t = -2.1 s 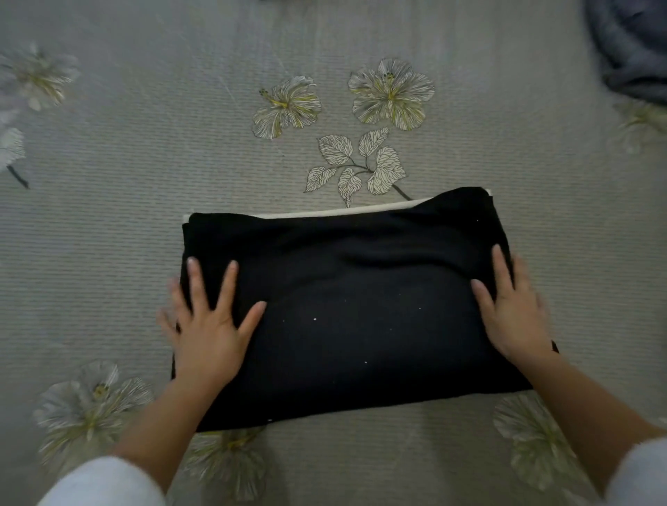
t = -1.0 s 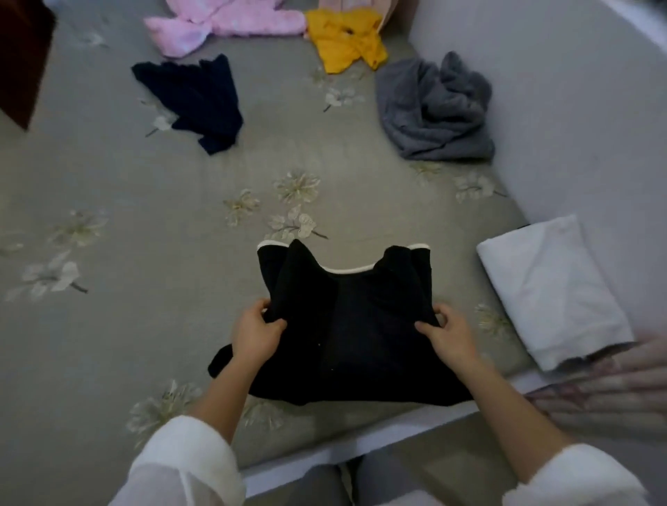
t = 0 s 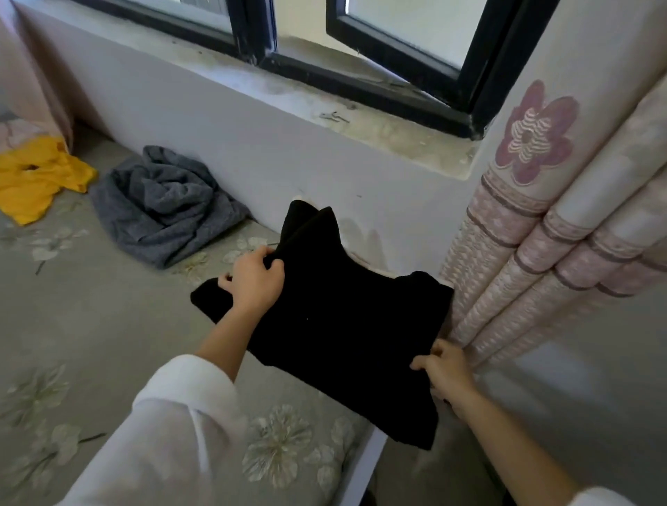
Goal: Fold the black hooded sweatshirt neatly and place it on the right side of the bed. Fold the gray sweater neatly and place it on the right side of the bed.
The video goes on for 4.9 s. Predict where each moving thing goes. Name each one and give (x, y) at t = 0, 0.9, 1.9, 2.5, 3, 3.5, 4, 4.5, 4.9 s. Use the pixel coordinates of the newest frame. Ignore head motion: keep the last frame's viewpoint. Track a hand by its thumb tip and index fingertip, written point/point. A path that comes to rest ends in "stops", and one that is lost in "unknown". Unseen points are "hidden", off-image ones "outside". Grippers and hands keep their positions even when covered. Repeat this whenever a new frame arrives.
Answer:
black hooded sweatshirt: (339, 329) (328, 284) stops
gray knit sweater: (167, 207) (167, 207) (167, 207) (167, 207) (177, 238) (173, 325) outside outside outside
left hand: (273, 258)/(279, 254) (343, 309)/(320, 278) (178, 325)/(158, 322) (178, 320)/(159, 316) (171, 322)/(135, 318) (145, 418)/(137, 411) outside outside unknown
right hand: (414, 365)/(419, 363) (384, 313)/(398, 293) (226, 287)/(222, 266) (202, 250)/(186, 224) (181, 285)/(182, 281) (185, 413)/(181, 410) outside (204, 378)/(205, 387) (27, 270)/(15, 301)

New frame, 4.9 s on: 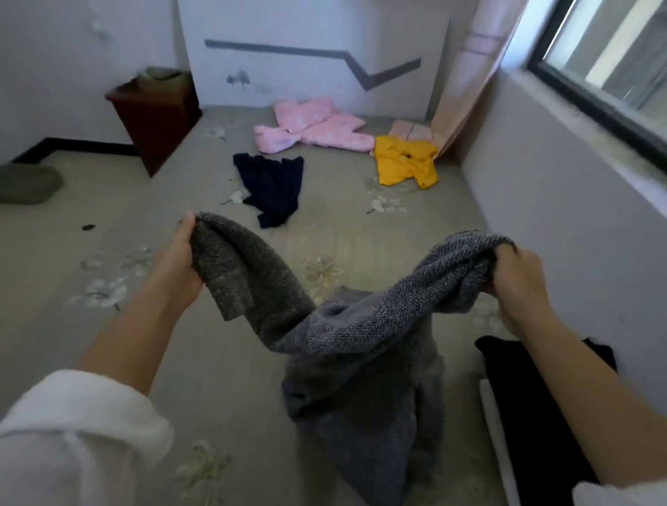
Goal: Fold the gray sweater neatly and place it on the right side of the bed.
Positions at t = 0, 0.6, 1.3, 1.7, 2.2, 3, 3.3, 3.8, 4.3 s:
gray knit sweater: (365, 349) (384, 269) (330, 319) (332, 294) (318, 225) (336, 152) (322, 276) (315, 351) (319, 355)
left hand: (194, 212)/(213, 224) (325, 226)/(340, 231) (296, 133)/(322, 140) (215, 96)/(251, 102) (173, 53)/(176, 78) (201, 118)/(212, 102) (214, 302)/(218, 290) (220, 465)/(215, 474) (289, 425)/(273, 417)
right hand: (492, 243)/(476, 253) (556, 35)/(523, 43) (414, 292)/(408, 294) (394, 286)/(393, 288) (518, 91)/(541, 106) (481, 124)/(475, 120) (429, 292)/(428, 281) (414, 468)/(411, 471) (348, 429)/(358, 434)

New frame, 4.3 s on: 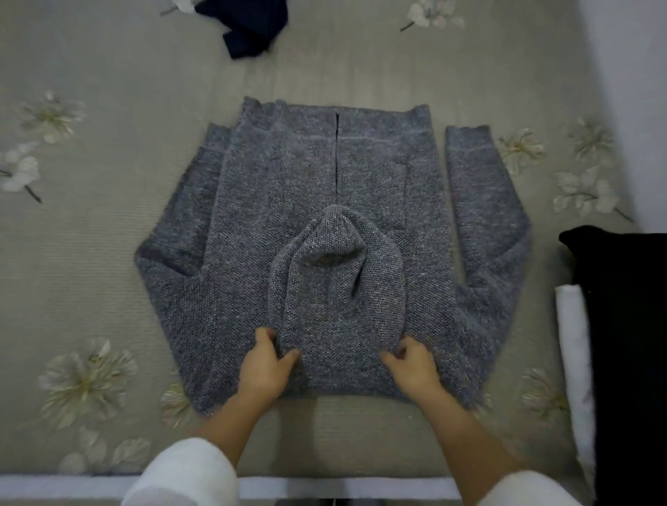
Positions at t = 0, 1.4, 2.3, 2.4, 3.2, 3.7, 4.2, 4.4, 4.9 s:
gray knit sweater: (336, 256) (349, 246) (341, 251) (342, 252) (379, 251) (345, 250) (332, 260) (327, 263) (320, 265)
left hand: (299, 346)/(277, 335) (392, 301)/(361, 255) (365, 233)/(361, 234) (377, 209)/(380, 212) (406, 128)/(426, 125) (330, 182)/(334, 181) (373, 247)/(367, 208) (410, 316)/(411, 276) (411, 385)/(427, 359)
right hand: (379, 350)/(391, 354) (546, 250)/(548, 259) (429, 256)/(427, 234) (413, 284)/(413, 254) (436, 295)/(443, 283) (420, 333)/(418, 311) (432, 297)/(450, 274) (437, 283)/(445, 278) (422, 302)/(426, 276)

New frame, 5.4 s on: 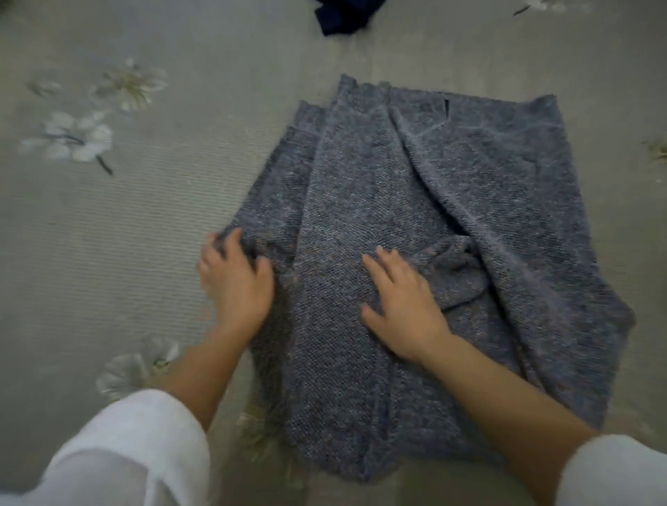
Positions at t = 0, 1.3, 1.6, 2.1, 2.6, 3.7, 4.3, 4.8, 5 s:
gray knit sweater: (432, 276) (411, 265) (407, 264) (433, 270) (426, 264) (444, 267) (442, 273) (436, 269) (436, 269)
left hand: (258, 256)/(235, 233) (116, 237)/(113, 245) (92, 259)/(103, 263) (381, 279)/(390, 232) (321, 333)/(331, 289) (328, 293)/(312, 258) (332, 397)/(347, 339) (427, 466)/(430, 379) (395, 433)/(420, 372)
right hand: (358, 299)/(365, 248) (372, 285)/(362, 286) (365, 279)/(363, 286) (431, 252)/(423, 247) (408, 190)/(422, 162) (424, 271)/(453, 245) (426, 329)/(448, 284) (528, 498)/(543, 407) (512, 455)/(526, 390)

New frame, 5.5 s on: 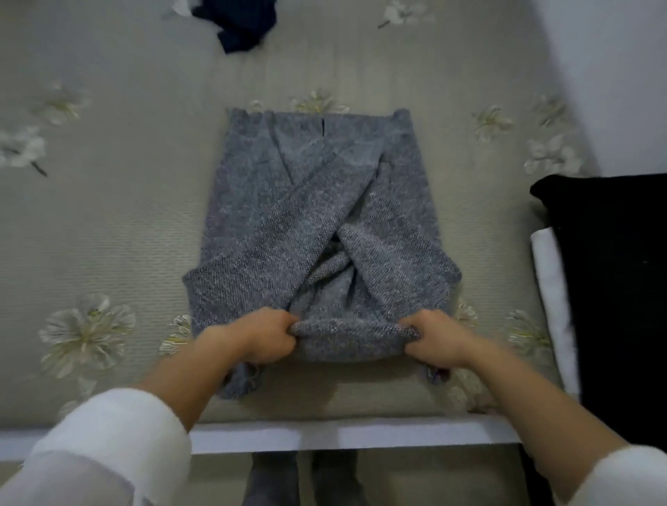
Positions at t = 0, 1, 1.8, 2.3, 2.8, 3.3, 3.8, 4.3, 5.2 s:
gray knit sweater: (323, 245) (326, 278) (318, 262) (315, 262) (315, 262) (320, 254) (370, 316) (659, 307) outside
left hand: (288, 339)/(297, 336) (264, 215)/(261, 207) (250, 181)/(240, 165) (301, 235)/(296, 210) (238, 257)/(206, 232) (224, 245)/(217, 247) (316, 269)/(326, 238) (645, 185)/outside outside
right hand: (407, 347)/(395, 341) (383, 206)/(390, 194) (374, 181)/(386, 182) (353, 225)/(361, 205) (397, 235)/(437, 219) (394, 239)/(413, 236) (435, 308)/(447, 300) outside outside

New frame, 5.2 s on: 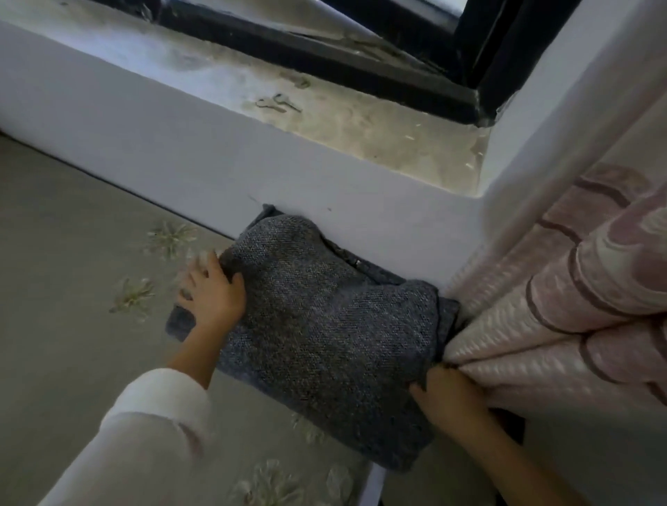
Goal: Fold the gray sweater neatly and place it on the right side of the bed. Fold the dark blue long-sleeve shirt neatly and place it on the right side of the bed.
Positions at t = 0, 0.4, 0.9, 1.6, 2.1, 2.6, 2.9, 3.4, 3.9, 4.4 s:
left hand: (237, 271)/(214, 250) (317, 288)/(305, 252) (310, 292)/(292, 259) outside/(137, 505) unknown
right hand: (409, 380)/(428, 394) (343, 332)/(365, 287) (335, 328)/(354, 289) (222, 487)/(222, 420) unknown

